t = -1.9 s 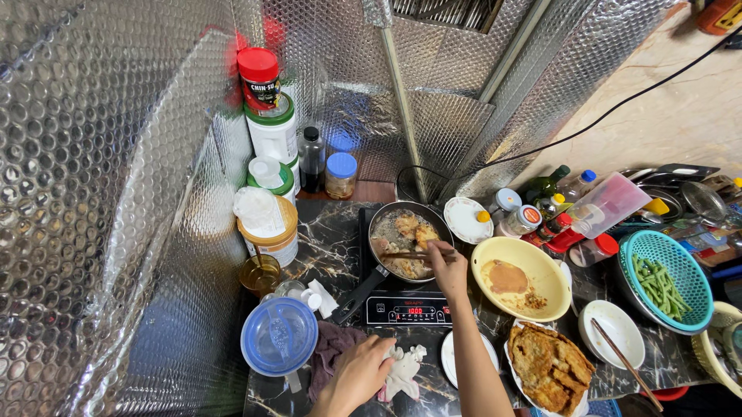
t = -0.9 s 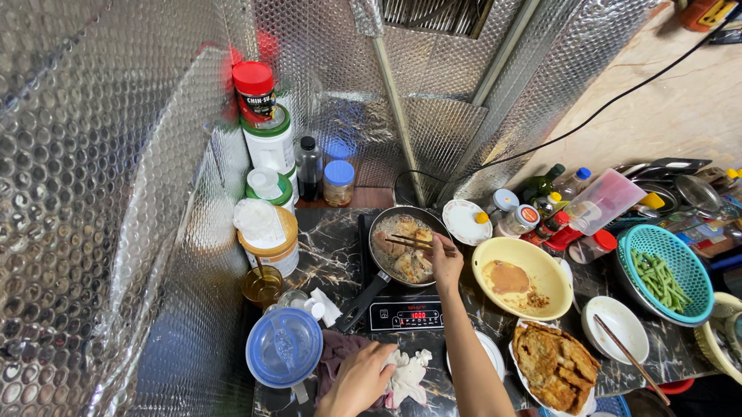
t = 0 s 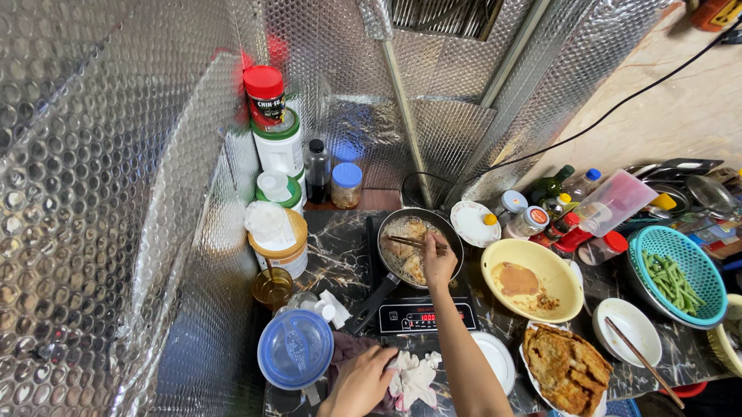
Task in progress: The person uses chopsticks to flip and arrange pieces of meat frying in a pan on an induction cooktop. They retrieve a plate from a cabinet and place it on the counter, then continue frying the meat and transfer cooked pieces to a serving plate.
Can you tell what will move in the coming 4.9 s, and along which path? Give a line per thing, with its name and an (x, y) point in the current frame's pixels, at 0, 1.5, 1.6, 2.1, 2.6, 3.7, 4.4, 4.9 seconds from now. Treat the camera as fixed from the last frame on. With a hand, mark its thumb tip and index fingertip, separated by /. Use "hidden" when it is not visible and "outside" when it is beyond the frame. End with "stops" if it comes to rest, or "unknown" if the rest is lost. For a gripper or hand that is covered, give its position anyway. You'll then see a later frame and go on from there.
brown wooden chopsticks: (417, 243) (426, 260) (431, 265) (411, 242) (430, 272) (462, 286) (450, 259) (451, 273)
dark golden fried meat piece: (435, 237) (435, 237) (435, 237) (435, 237) (435, 237) (435, 237) (443, 247) (453, 244)
left hand: (394, 369)/(392, 347) (392, 375)/(390, 353) (389, 373)/(389, 351) (391, 373)/(391, 350) (393, 372)/(393, 351) (402, 379)/(403, 357) (408, 372)/(407, 349) (423, 361)/(419, 339)
right hand: (428, 237)/(428, 234) (435, 249)/(436, 247) (441, 250)/(441, 249) (417, 242)/(418, 238) (444, 263)/(445, 260) (480, 282)/(478, 276) (453, 260)/(453, 251) (447, 275)/(447, 263)

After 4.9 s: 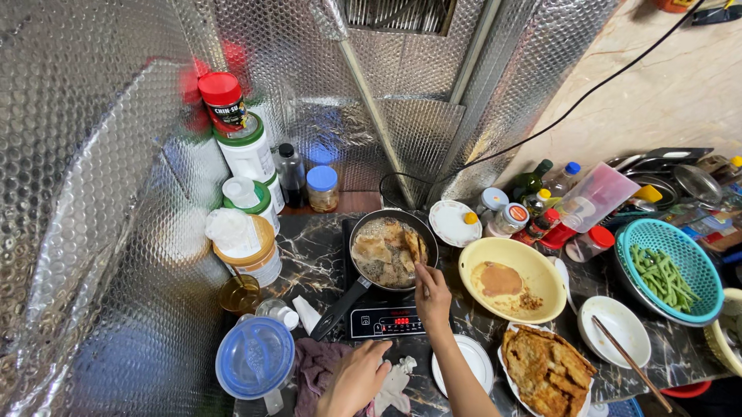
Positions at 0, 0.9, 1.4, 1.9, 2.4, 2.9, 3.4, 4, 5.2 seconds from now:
brown wooden chopsticks: (422, 273) (474, 261) (469, 267) (463, 270) (461, 273) (481, 293) (532, 415) (520, 359) (478, 265)
dark golden fried meat piece: (414, 244) (431, 238) (427, 235) (425, 242) (426, 247) (440, 251) (490, 362) (468, 309) (430, 229)
left hand: (387, 364)/(386, 342) (399, 367)/(398, 343) (401, 376)/(400, 351) (399, 381)/(398, 355) (395, 383)/(395, 358) (393, 386)/(398, 364) (433, 400)/(437, 379) (444, 414)/(443, 389) (383, 349)/(384, 327)
right hand: (418, 276)/(417, 264) (498, 263)/(494, 261) (494, 271)/(490, 272) (482, 267)/(479, 268) (480, 273)/(478, 273) (505, 299)/(500, 296) outside (547, 369)/(543, 365) (503, 271)/(502, 271)

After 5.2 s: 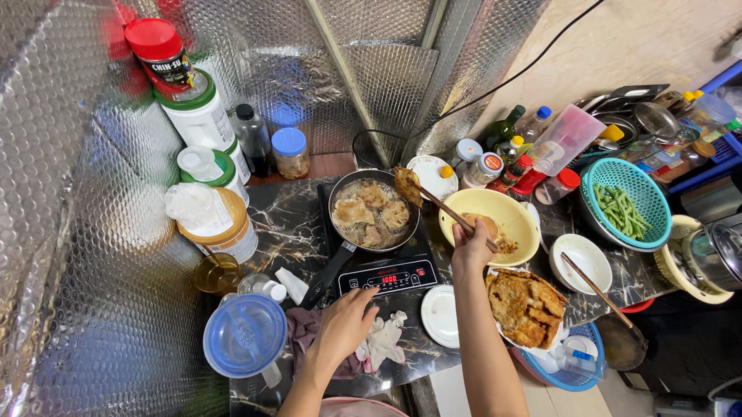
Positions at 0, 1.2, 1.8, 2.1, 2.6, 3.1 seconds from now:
brown wooden chopsticks: (456, 217) (440, 212) (434, 222) (444, 225) (453, 307) (442, 311)
dark golden fried meat piece: (407, 185) (400, 188) (396, 199) (404, 206) stops
left hand: (376, 309)/(374, 288) (371, 303)/(369, 281) (370, 302)/(370, 282) (368, 302)/(369, 283) (386, 323)/(388, 306) (369, 366)/(372, 346)
right hand: (480, 220)/(479, 220) (460, 211)/(457, 211) (452, 221)/(449, 221) (464, 224)/(460, 223) (439, 347)/(435, 325) (420, 356)/(428, 322)

